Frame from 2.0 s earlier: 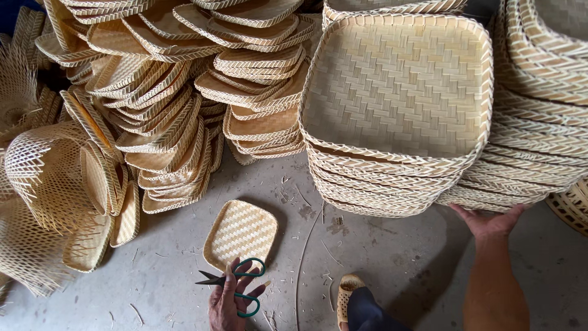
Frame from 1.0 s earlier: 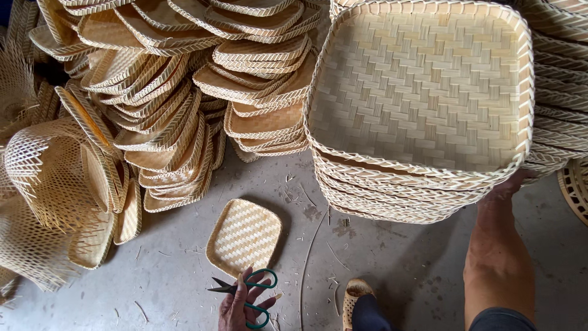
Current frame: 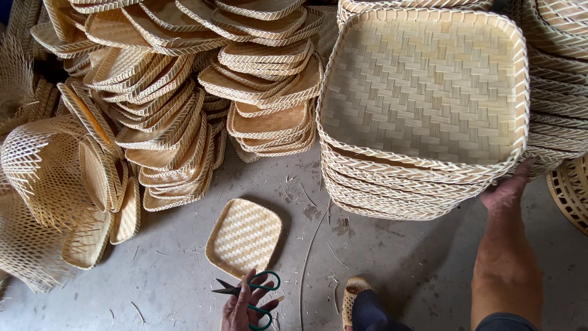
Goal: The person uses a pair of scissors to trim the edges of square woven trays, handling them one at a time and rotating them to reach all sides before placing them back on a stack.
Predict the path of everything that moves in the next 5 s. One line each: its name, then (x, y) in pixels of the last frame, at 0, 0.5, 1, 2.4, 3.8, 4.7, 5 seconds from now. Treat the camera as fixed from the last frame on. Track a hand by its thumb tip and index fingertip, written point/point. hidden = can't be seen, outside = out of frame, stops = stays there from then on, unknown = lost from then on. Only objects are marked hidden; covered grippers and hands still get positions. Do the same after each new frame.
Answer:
green-handled scissors: (246, 295) (241, 290) (197, 304) (260, 253) (269, 243) (316, 235) (233, 271)
square woven tray: (243, 237) (243, 237) (243, 237) (238, 241) (186, 176) (108, 260) (136, 254)
tall stack of woven trays: (557, 97) (438, 260) stops
left hand: (243, 281)/(253, 274) (234, 278)/(247, 264) (194, 286)/(215, 259) (230, 258)/(217, 267) (193, 242)/(198, 229) (57, 320)/(28, 313) (80, 301)/(73, 291)
right hand: (543, 163)/(515, 150) (438, 238)/(440, 227) outside/(206, 311) (241, 264)/(253, 243) (245, 246)/(262, 225) (283, 233)/(297, 204) (207, 278)/(228, 243)

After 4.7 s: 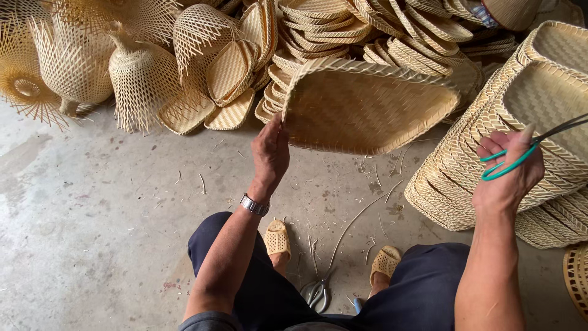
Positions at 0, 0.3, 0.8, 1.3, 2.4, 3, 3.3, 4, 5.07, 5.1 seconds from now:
green-handled scissors: (526, 147) (453, 147) (464, 144) (459, 153) (403, 172) (455, 157) (436, 160) (431, 164) stops
square woven tray: (367, 107) (372, 116) (441, 120) (375, 135) (316, 140) (322, 121) (334, 113) (343, 137) (345, 131) (345, 131)
left hand: (285, 128)/(283, 111) (293, 128)/(291, 120) (228, 118)/(226, 112) (284, 127)/(285, 113) (301, 144)/(303, 128) (261, 120)/(263, 115) (273, 125)/(281, 126) (284, 130)/(289, 128) (283, 131)/(283, 125) (283, 131)/(283, 125)
right hand: (524, 131)/(505, 134) (443, 140)/(450, 134) (453, 151)/(462, 155) (433, 149)/(441, 164) (392, 177)/(413, 174) (429, 156)/(439, 156) (421, 157)/(425, 170) (416, 166)/(421, 171) (418, 164)/(419, 177) (417, 165)/(420, 177)

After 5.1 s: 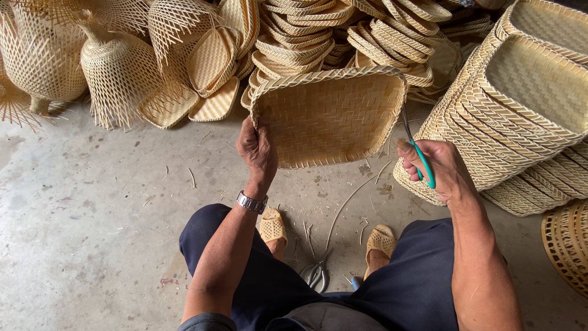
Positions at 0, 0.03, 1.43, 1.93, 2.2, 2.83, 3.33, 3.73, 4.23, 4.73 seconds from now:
green-handled scissors: (414, 150) (414, 149) (411, 154) (421, 150) (421, 143) (418, 143) (421, 148) (425, 145) (455, 126) (451, 137)
square woven tray: (328, 117) (328, 117) (326, 114) (316, 103) (317, 119) (332, 147) (331, 146) (321, 105) (359, 132) (361, 145)
left hand: (265, 119)/(264, 113) (264, 119)/(264, 113) (259, 120)/(258, 116) (253, 117)/(258, 112) (254, 116)/(261, 113) (277, 125)/(283, 126) (277, 126)/(284, 129) (265, 122)/(274, 121) (279, 121)/(266, 105) (301, 135)/(304, 130)
right hand: (402, 147)/(403, 160) (401, 148)/(404, 160) (398, 153)/(405, 168) (405, 151)/(410, 157) (401, 153)/(415, 138) (404, 145)/(418, 135) (412, 142)/(428, 145) (421, 145)/(411, 158) (428, 129)/(433, 136) (419, 136)/(429, 132)

